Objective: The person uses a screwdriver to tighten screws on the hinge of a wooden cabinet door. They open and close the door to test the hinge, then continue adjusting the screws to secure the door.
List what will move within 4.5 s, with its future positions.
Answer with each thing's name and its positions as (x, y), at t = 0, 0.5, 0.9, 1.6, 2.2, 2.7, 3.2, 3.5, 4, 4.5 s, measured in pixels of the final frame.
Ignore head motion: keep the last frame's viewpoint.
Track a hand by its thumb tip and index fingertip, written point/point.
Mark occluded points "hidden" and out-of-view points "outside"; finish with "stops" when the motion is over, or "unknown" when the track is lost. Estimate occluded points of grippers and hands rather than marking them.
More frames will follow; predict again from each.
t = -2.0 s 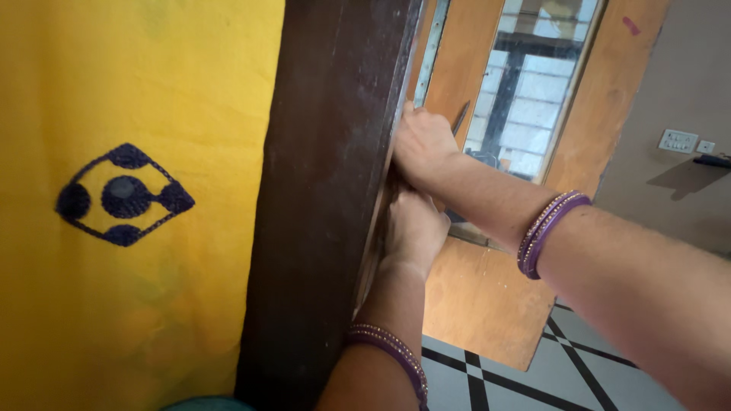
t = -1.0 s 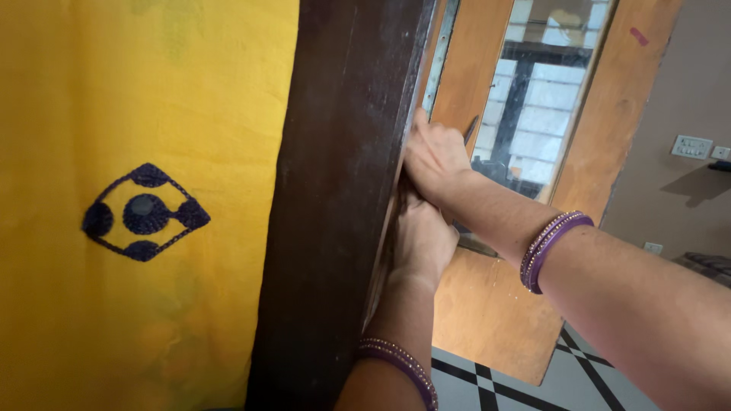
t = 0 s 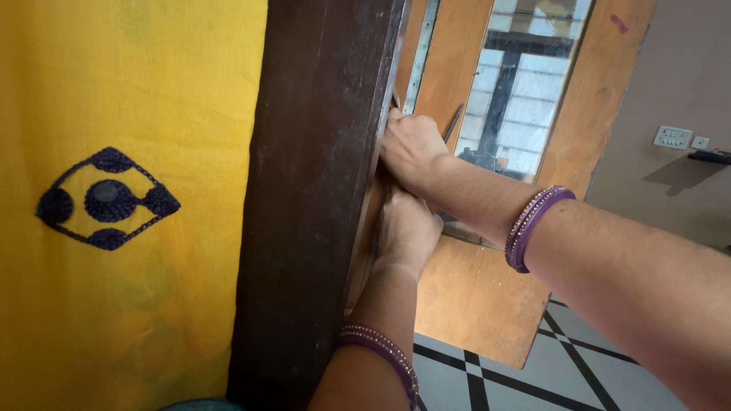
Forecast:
left hand: (430, 209)/(410, 188) (433, 210)/(411, 191) (431, 210)/(407, 189) (432, 218)/(414, 184) (431, 210)/(410, 172) (424, 212)/(412, 177) (425, 210)/(411, 173) (426, 204)/(402, 168) (427, 213)/(403, 160) (426, 213)/(405, 153)
right hand: (397, 156)/(397, 142) (398, 156)/(396, 147) (399, 162)/(400, 146) (401, 161)/(395, 148) (390, 152)/(389, 144) (387, 143)/(388, 139) (387, 146)/(385, 143) (384, 146)/(384, 146) (388, 144)/(388, 143) (454, 114)/(453, 107)

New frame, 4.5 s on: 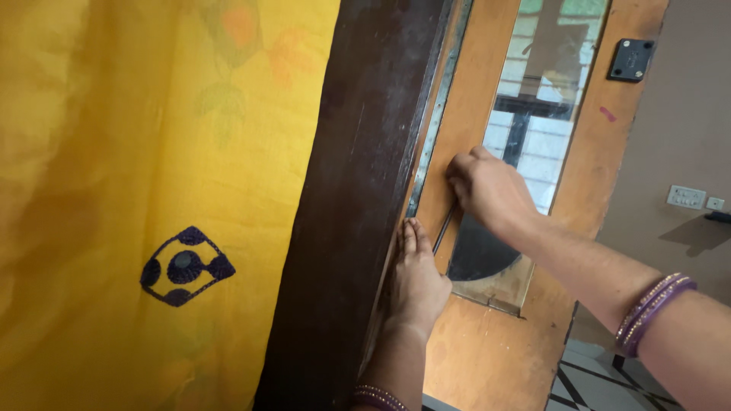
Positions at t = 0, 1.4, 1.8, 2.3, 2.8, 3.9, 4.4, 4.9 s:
dark-handled screwdriver: (453, 208) (455, 169) (433, 120) (433, 139) (421, 148) (405, 176) (407, 166) (401, 177)
left hand: (432, 269)/(412, 213) (462, 245)/(404, 209) (456, 248)/(402, 209) (455, 250)/(401, 209) (451, 250)/(402, 210) (449, 251)/(402, 210) stops
right hand: (456, 181)/(455, 174) (509, 175)/(490, 157) (420, 154)/(423, 159) (411, 171)/(407, 167) (410, 176)/(409, 174) (410, 183)/(405, 182) stops

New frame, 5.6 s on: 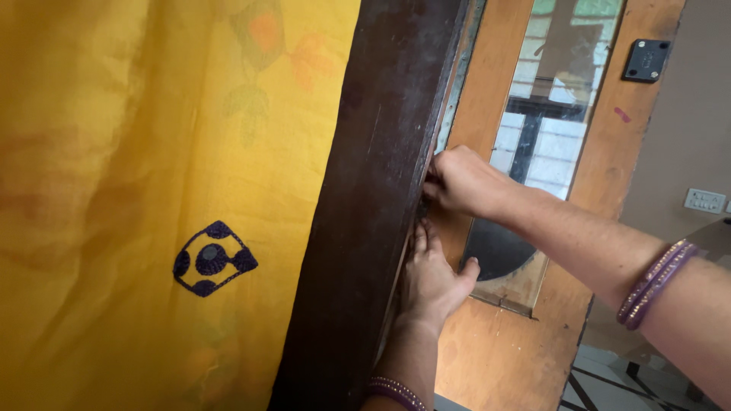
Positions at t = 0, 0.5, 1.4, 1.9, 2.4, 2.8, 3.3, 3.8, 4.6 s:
dark-handled screwdriver: (429, 183) hidden hidden hidden hidden hidden hidden hidden (356, 315)
left hand: (473, 262)/(424, 218) (475, 262)/(426, 218) (482, 254)/(448, 223) (470, 260)/(448, 238) (418, 259)/(414, 249) (354, 273)/(353, 267) (356, 270)/(348, 279) (353, 270)/(345, 279) (341, 275)/(335, 279)
right hand: (430, 189)/(433, 188) (433, 198)/(435, 196) (428, 241)/(415, 235) (429, 248)/(417, 239) (445, 237)/(423, 215) (412, 292)/(402, 291) (302, 401)/(295, 376) (311, 400)/(310, 389) (357, 342)/(346, 311)

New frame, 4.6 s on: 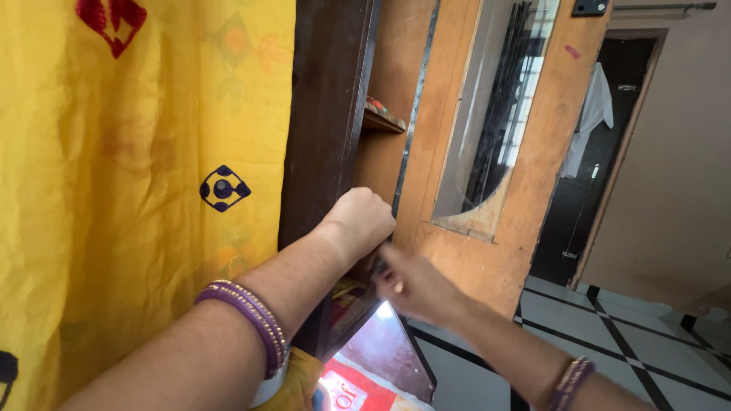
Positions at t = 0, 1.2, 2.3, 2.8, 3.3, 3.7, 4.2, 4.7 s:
dark-handled screwdriver: (380, 263) (438, 114) (420, 127) (423, 123) (424, 121) (423, 122) (414, 128) (411, 119)
left hand: (370, 232)/(365, 236) (427, 188)/(430, 187) (441, 207)/(432, 179) (442, 198)/(441, 184) (441, 200)/(438, 182) (440, 190)/(435, 177) (427, 155)/(419, 147) (431, 148)/(426, 145)
right hand: (381, 283)/(372, 259) (436, 124)/(430, 120) (420, 130)/(428, 118) (424, 132)/(432, 123) (423, 131)/(432, 123) (422, 133)/(431, 125) (408, 144)/(420, 133) (409, 133)/(416, 124)

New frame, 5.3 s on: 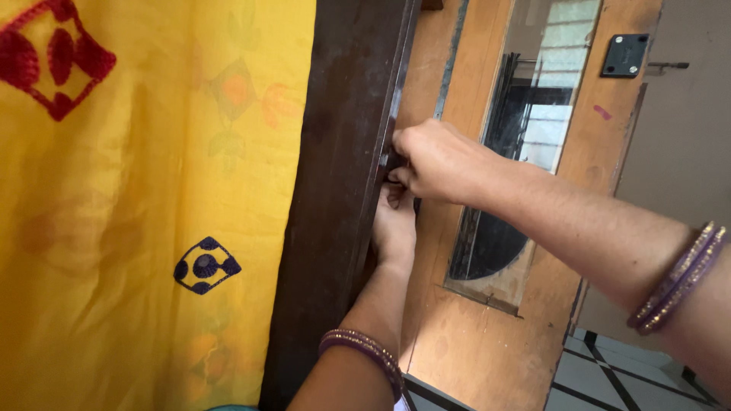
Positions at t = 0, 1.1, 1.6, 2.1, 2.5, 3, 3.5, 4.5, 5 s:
left hand: (411, 187)/(405, 185) (403, 189)/(398, 188) (404, 188)/(401, 183) (405, 186)/(401, 177) (409, 187)/(405, 185) (410, 187)/(404, 183) (411, 186)/(404, 187) (407, 196)/(390, 189) (406, 193)/(401, 192)
right hand: (402, 176)/(409, 169) (405, 176)/(404, 171) (391, 178)/(403, 167) (392, 176)/(402, 166) (403, 177)/(400, 168) (396, 182)/(407, 172) (403, 182)/(410, 174) (396, 197)/(416, 185) (401, 195)/(406, 183)

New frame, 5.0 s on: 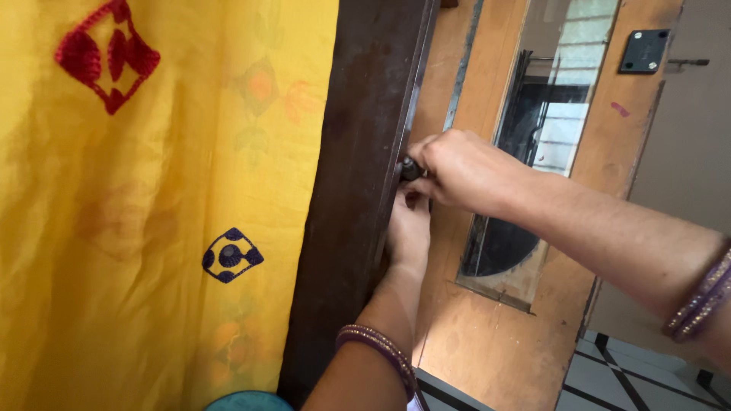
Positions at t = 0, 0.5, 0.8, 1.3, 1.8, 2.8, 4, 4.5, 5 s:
dark-handled screwdriver: (410, 171) (410, 173) (413, 169) (402, 173) (408, 178) (403, 180) (401, 183) (399, 180) (395, 187)
left hand: (425, 190)/(419, 188) (422, 193)/(414, 193) (427, 191)/(422, 188) (417, 191)/(412, 184) (414, 192)/(402, 192) stops
right hand: (420, 191)/(426, 179) (418, 189)/(430, 179) (424, 187)/(422, 179) (411, 188)/(412, 178) (406, 194)/(421, 183) (413, 194)/(411, 186) (411, 199)/(397, 190) (399, 196)/(415, 183) (413, 196)/(409, 193)

